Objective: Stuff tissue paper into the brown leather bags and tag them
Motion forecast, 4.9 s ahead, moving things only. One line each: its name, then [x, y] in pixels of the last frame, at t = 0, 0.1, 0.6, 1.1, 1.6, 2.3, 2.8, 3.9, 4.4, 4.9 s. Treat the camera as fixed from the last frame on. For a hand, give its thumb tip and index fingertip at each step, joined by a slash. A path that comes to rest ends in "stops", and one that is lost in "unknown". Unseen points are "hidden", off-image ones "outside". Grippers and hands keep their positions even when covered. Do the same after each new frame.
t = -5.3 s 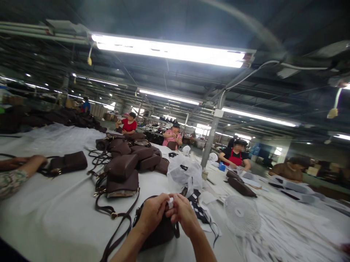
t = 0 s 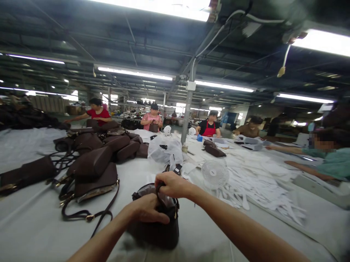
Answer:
brown leather bag: [155, 222] [156, 220] [154, 220] [152, 212] [157, 220] [156, 221] [157, 221] [152, 225] [156, 233] [158, 234]
left hand: [166, 218]/[167, 213] [163, 202]/[164, 204] [145, 191]/[148, 196] [139, 185]/[141, 186] [163, 209]/[169, 208] [165, 208]/[168, 210] [164, 210]/[168, 206] [152, 196]/[154, 200] [156, 207]/[153, 210] [145, 204]/[142, 211]
right hand: [164, 189]/[157, 189] [158, 187]/[152, 185] [157, 222]/[152, 204] [167, 203]/[164, 190] [167, 194]/[165, 194] [170, 224]/[167, 203] [172, 211]/[170, 210] [163, 217]/[165, 217] [169, 222]/[173, 223] [176, 216]/[177, 213]

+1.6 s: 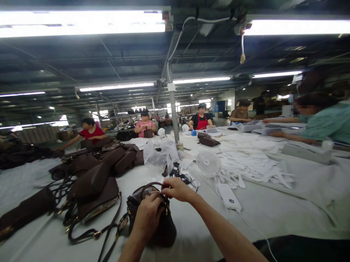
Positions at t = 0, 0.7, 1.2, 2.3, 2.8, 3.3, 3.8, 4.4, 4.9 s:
brown leather bag: [156, 220] [156, 220] [157, 221] [153, 225] [157, 231] [160, 232] [166, 231] [156, 239] [156, 240]
left hand: [161, 208]/[166, 206] [162, 206]/[166, 208] [162, 209]/[165, 204] [149, 199]/[151, 202] [152, 208]/[151, 211] [143, 208]/[141, 215] [151, 220]/[151, 218] [142, 235]/[148, 217] [150, 243]/[155, 219]
right hand: [161, 193]/[160, 194] [170, 220]/[165, 202] [169, 207]/[168, 207] [163, 216]/[165, 215] [169, 218]/[172, 218] [175, 211]/[175, 209] [183, 205]/[180, 195] [158, 223]/[155, 220] [161, 219]/[160, 224]

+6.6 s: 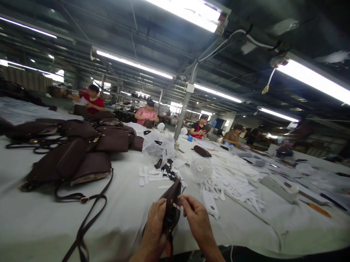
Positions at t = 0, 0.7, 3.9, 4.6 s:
brown leather bag: [170, 210] [169, 207] [232, 175] [232, 175]
brown leather bag: [91, 168] [91, 168] [136, 202] [135, 204]
left hand: [168, 222]/[171, 201] [168, 222]/[171, 204] [136, 182]/[135, 184] [95, 219]/[100, 209]
right hand: [179, 198]/[178, 200] [177, 196]/[177, 203] [148, 211]/[152, 205] [168, 199]/[164, 201]

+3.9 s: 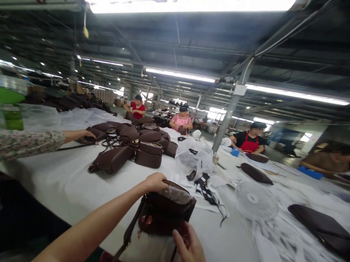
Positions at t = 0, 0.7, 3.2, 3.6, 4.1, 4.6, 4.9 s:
brown leather bag: [166, 211] [164, 213] [164, 213] [164, 213] [167, 219] [160, 222] [163, 221]
black hang tag with string: hidden hidden [231, 232] [206, 247] outside [149, 212] [154, 217]
left hand: [167, 189]/[166, 190] [130, 211]/[134, 203] [127, 221]/[130, 218] outside [139, 220]/[142, 206] [124, 200]/[129, 200] [134, 200]/[134, 190]
right hand: [177, 227]/[182, 221] [202, 223]/[196, 222] [241, 187]/[241, 194] [163, 260]/[160, 254] [148, 211]/[151, 214] [151, 188]/[147, 187] [150, 188]/[147, 188]

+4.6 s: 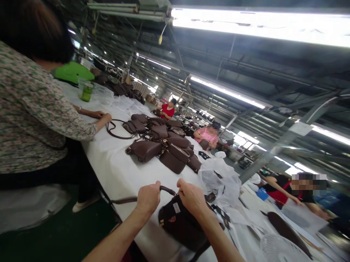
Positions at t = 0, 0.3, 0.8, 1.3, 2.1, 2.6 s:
black hang tag with string: [177, 210] [181, 217] [182, 217] [181, 219] [191, 223] [176, 228]
left hand: [157, 188]/[159, 191] [165, 193]/[165, 184] [171, 198]/[171, 180] [169, 198]/[174, 182] [166, 201]/[172, 186] [170, 190]/[173, 186]
right hand: [183, 190]/[178, 187] [182, 189]/[178, 187] [180, 192]/[175, 188] [182, 192]/[173, 180] [178, 196]/[172, 193] [173, 192]/[171, 198]

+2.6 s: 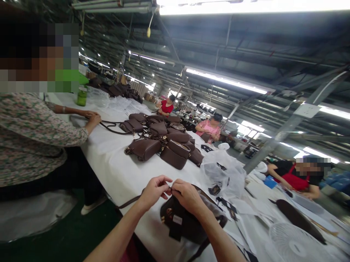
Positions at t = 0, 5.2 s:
brown leather bag: [187, 218] [207, 214]
black hang tag with string: [177, 226] [164, 211]
left hand: [169, 188]/[171, 183] [168, 195]/[164, 197]

